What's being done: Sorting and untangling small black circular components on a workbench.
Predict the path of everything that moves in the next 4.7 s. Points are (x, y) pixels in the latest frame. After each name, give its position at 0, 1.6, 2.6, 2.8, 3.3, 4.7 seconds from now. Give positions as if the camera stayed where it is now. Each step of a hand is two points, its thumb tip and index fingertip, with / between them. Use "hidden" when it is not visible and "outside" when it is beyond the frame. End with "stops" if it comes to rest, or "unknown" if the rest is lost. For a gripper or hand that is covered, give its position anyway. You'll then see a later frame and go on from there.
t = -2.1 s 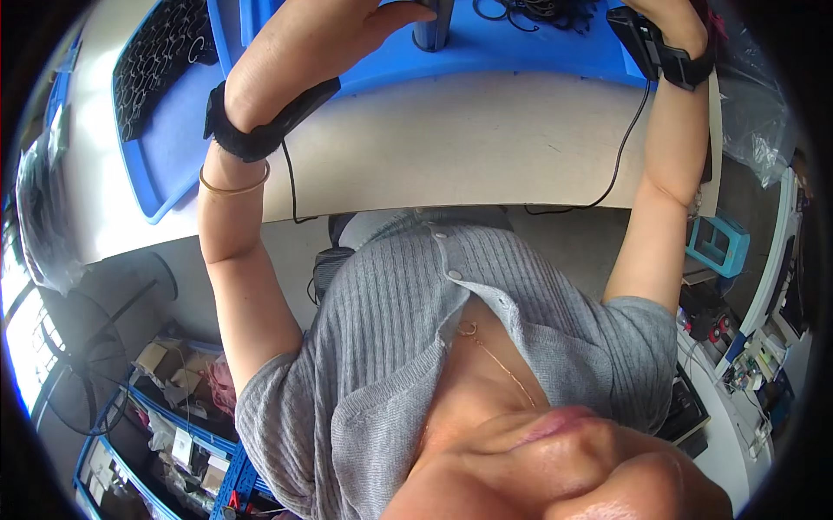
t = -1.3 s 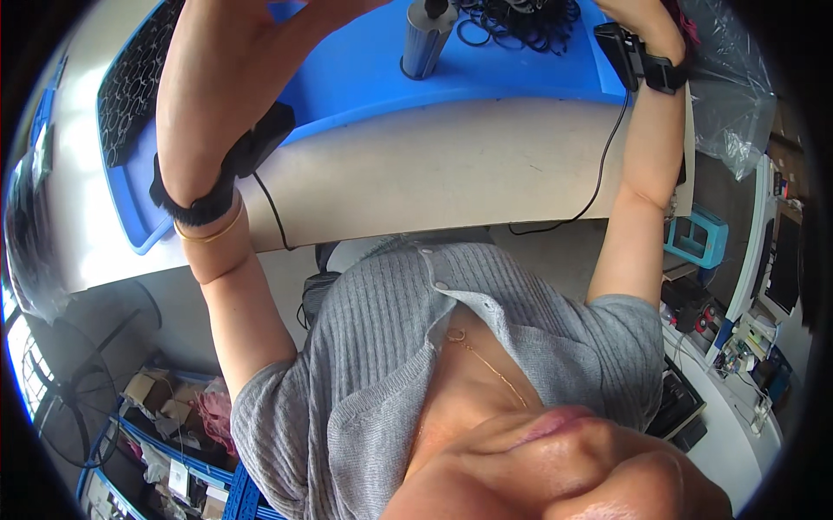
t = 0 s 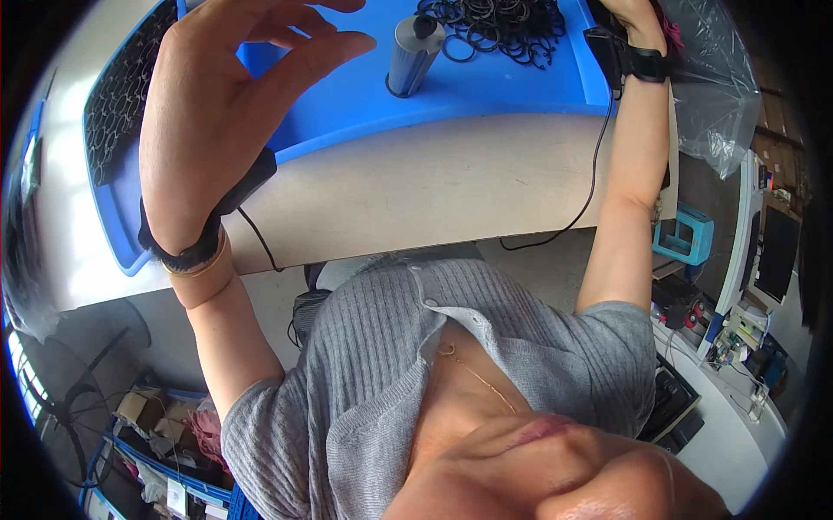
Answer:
black circlip ring: hidden hidden (519, 28) (471, 66) (483, 19) (438, 20)
left hand: (361, 43)/outside (361, 46)/outside (385, 19)/(410, 9) (408, 33)/(427, 5) (392, 8)/outside (421, 54)/outside
right hand: outside outside (527, 8)/outside (516, 56)/(498, 32) (515, 21)/outside outside

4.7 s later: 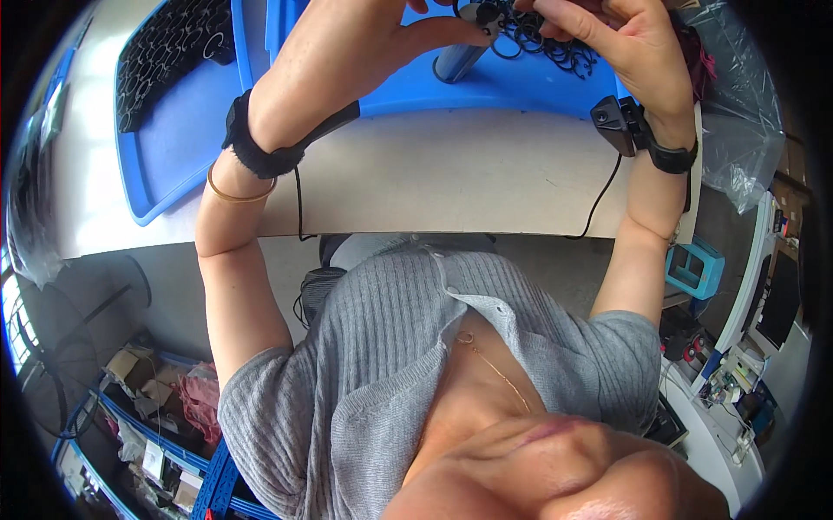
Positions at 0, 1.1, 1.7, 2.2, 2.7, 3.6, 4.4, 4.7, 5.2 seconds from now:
left hand: (483, 38)/outside (463, 42)/outside (463, 43)/outside (454, 37)/outside (448, 36)/outside (458, 34)/outside (455, 35)/outside unknown
right hand: outside outside outside (609, 7)/(615, 6) (595, 1)/outside (601, 0)/(607, 2) outside outside outside

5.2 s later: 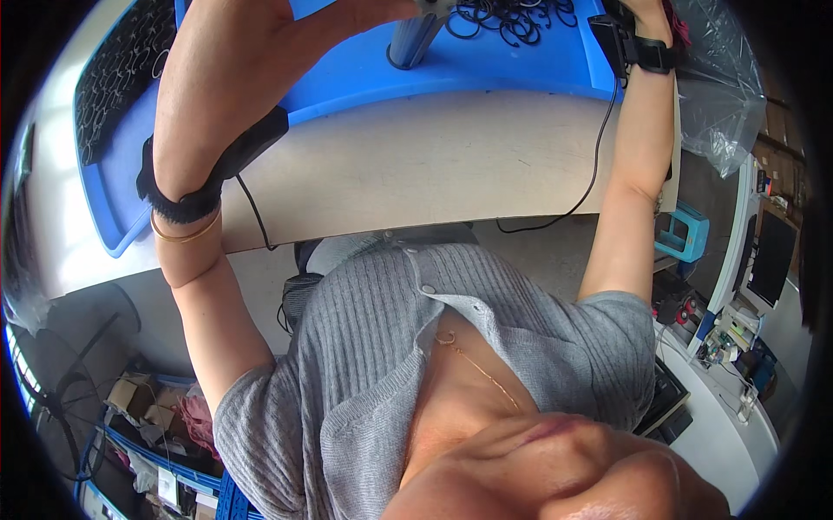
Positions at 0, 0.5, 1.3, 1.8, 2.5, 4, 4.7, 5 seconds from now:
black circlip ring: hidden hidden hidden hidden hidden (482, 36) (474, 2) outside
right hand: outside outside outside outside outside (492, 11)/outside (512, 0)/(506, 5) outside

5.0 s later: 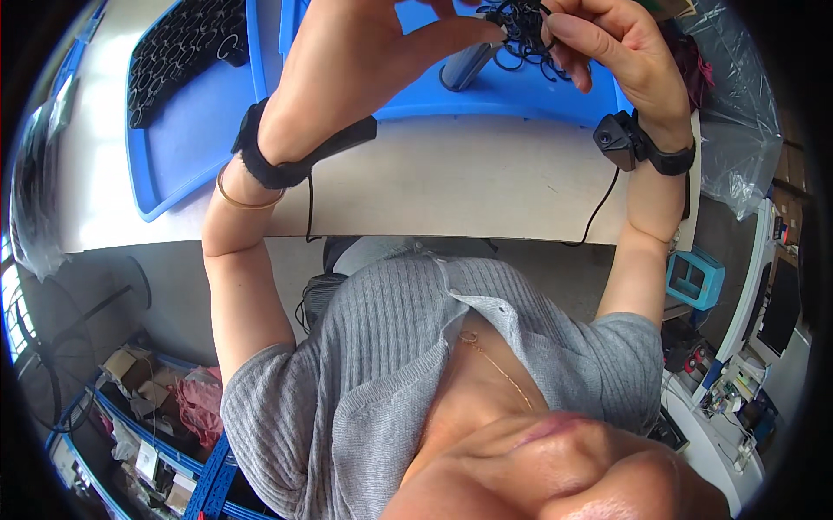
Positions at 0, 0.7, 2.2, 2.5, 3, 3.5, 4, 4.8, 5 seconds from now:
black circlip ring: (522, 23) (511, 22) (490, 29) (489, 31) hidden hidden hidden hidden hidden
left hand: (492, 23)/outside (488, 36)/outside (474, 46)/outside (474, 48)/outside (463, 50)/outside (480, 53)/outside (470, 42)/outside stops
right hand: (550, 16)/(548, 28) (534, 12)/(532, 26) (518, 30)/(506, 16) (520, 31)/(508, 19) outside (574, 1)/outside outside outside/(608, 0) outside/(603, 1)

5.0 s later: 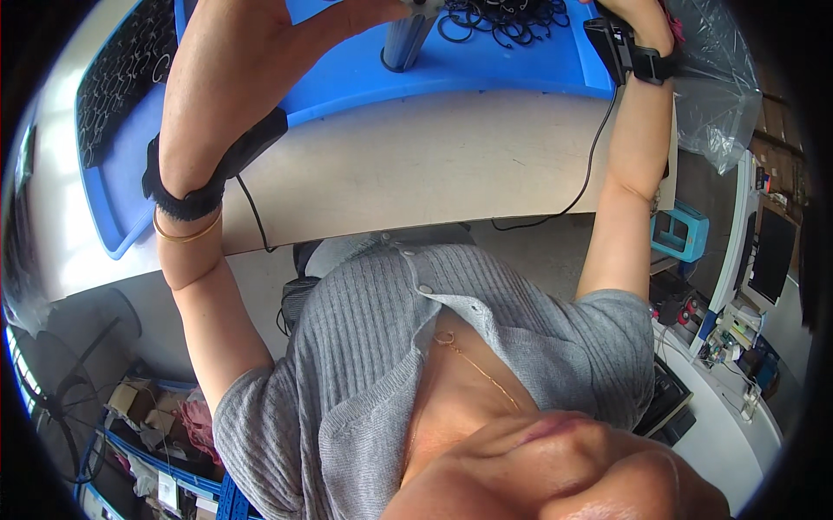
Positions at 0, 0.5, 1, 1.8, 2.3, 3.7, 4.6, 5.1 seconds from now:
left hand: (394, 17)/outside (454, 182)/(502, 165) (459, 321)/(507, 331) (452, 314)/(521, 320) (429, 101)/(471, 32) outside (426, 23)/outside (416, 21)/outside

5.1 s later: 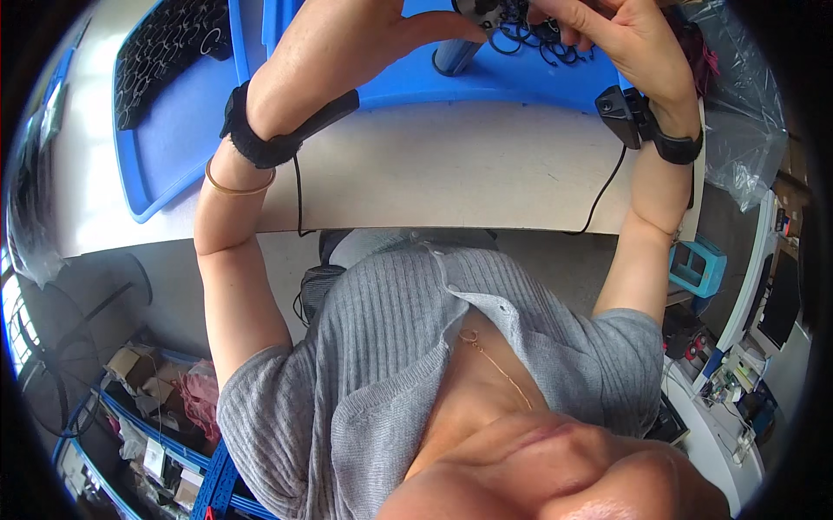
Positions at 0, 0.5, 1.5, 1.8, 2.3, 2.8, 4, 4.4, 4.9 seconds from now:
black circlip ring: (498, 8) (483, 14) (481, 17) (482, 18) (483, 19) (484, 19) (494, 20) (526, 6) (528, 1)
left hand: (475, 29)/outside (466, 27)/outside (465, 29)/outside (467, 29)/outside (466, 29)/outside (470, 31)/outside (467, 17)/outside (494, 21)/outside (502, 28)/outside
right hand: outside (522, 13)/outside (524, 19)/outside (523, 20)/outside (524, 19)/outside (522, 21)/outside (526, 11)/outside (562, 10)/outside outside

